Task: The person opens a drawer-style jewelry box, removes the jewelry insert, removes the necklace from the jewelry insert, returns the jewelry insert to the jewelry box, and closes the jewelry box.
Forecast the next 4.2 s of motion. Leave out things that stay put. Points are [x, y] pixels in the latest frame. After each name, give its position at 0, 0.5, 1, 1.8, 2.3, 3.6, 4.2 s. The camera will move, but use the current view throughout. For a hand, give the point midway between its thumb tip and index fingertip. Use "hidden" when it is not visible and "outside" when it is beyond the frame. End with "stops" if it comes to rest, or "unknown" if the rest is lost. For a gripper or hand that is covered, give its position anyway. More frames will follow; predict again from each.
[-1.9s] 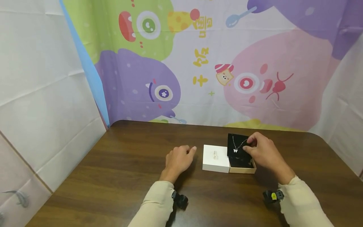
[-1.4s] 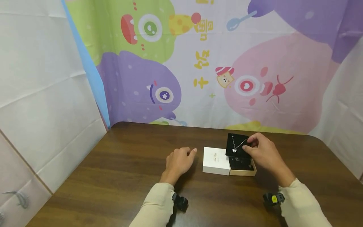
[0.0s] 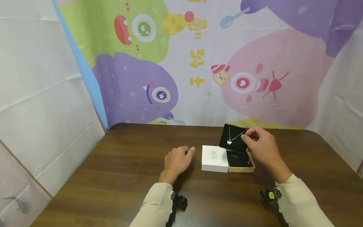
right hand: [239, 135] [239, 133] [239, 133] [239, 132] [238, 130] stops

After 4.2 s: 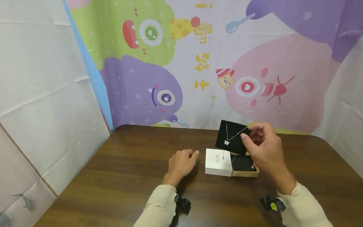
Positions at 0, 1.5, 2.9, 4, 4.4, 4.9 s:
black foam jewelry insert: [233, 137] [228, 138] [226, 139] [224, 141] stops
silver butterfly necklace: [229, 139] [224, 141] [221, 142] stops
left hand: [193, 154] [198, 151] [213, 146] [210, 146] stops
right hand: [241, 131] [238, 133] [233, 136] stops

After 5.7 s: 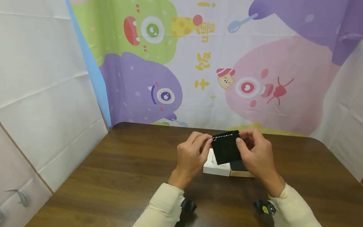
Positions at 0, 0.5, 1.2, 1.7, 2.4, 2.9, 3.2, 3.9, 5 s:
black foam jewelry insert: [226, 148] [227, 150] [229, 151] [230, 152] [230, 153] [230, 154] [230, 155] [230, 157] [230, 166]
silver butterfly necklace: [218, 137] [216, 138] [214, 139] [213, 139] [212, 137] [211, 136] [210, 136] [209, 135] [206, 137]
left hand: [208, 136] [207, 136] [204, 135] [203, 135] [202, 134] [201, 133] [200, 133] [199, 132] [197, 130]
right hand: [234, 135] [235, 136] [235, 135] [235, 135] [236, 136] [235, 136] [234, 136] [233, 138] [228, 143]

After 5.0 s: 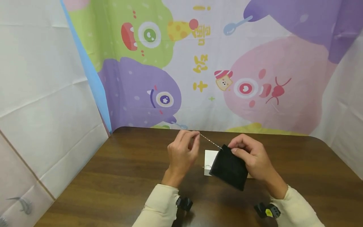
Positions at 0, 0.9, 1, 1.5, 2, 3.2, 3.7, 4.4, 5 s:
black foam jewelry insert: [230, 168] [233, 166] [234, 165] [233, 164] [232, 164] [233, 154] [235, 152] stops
silver butterfly necklace: [205, 139] [200, 143] [197, 151] [192, 154] [189, 156] [189, 155] [189, 155] [188, 158] [188, 159]
left hand: [196, 132] [193, 131] [193, 131] [189, 128] [188, 127] [186, 126] [186, 126] [187, 128] [187, 129]
right hand: [227, 145] [232, 143] [232, 143] [232, 142] [231, 142] [235, 136] [238, 134] stops

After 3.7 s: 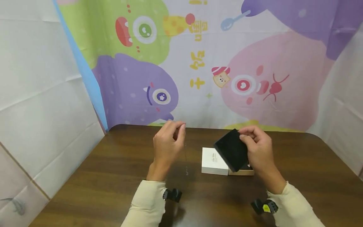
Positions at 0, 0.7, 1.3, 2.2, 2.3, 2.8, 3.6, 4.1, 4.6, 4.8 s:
silver butterfly necklace: [186, 154] [185, 156] [185, 158] [186, 160] stops
left hand: [183, 125] [183, 126] [184, 127] [187, 133] [187, 133] [187, 135] [184, 134] [184, 136] stops

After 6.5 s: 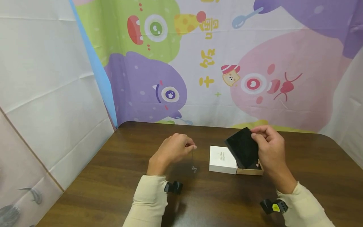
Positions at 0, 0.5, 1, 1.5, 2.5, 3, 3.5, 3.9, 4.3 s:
left hand: [193, 146] [193, 149] [192, 152] [191, 155] [193, 157] [193, 158] stops

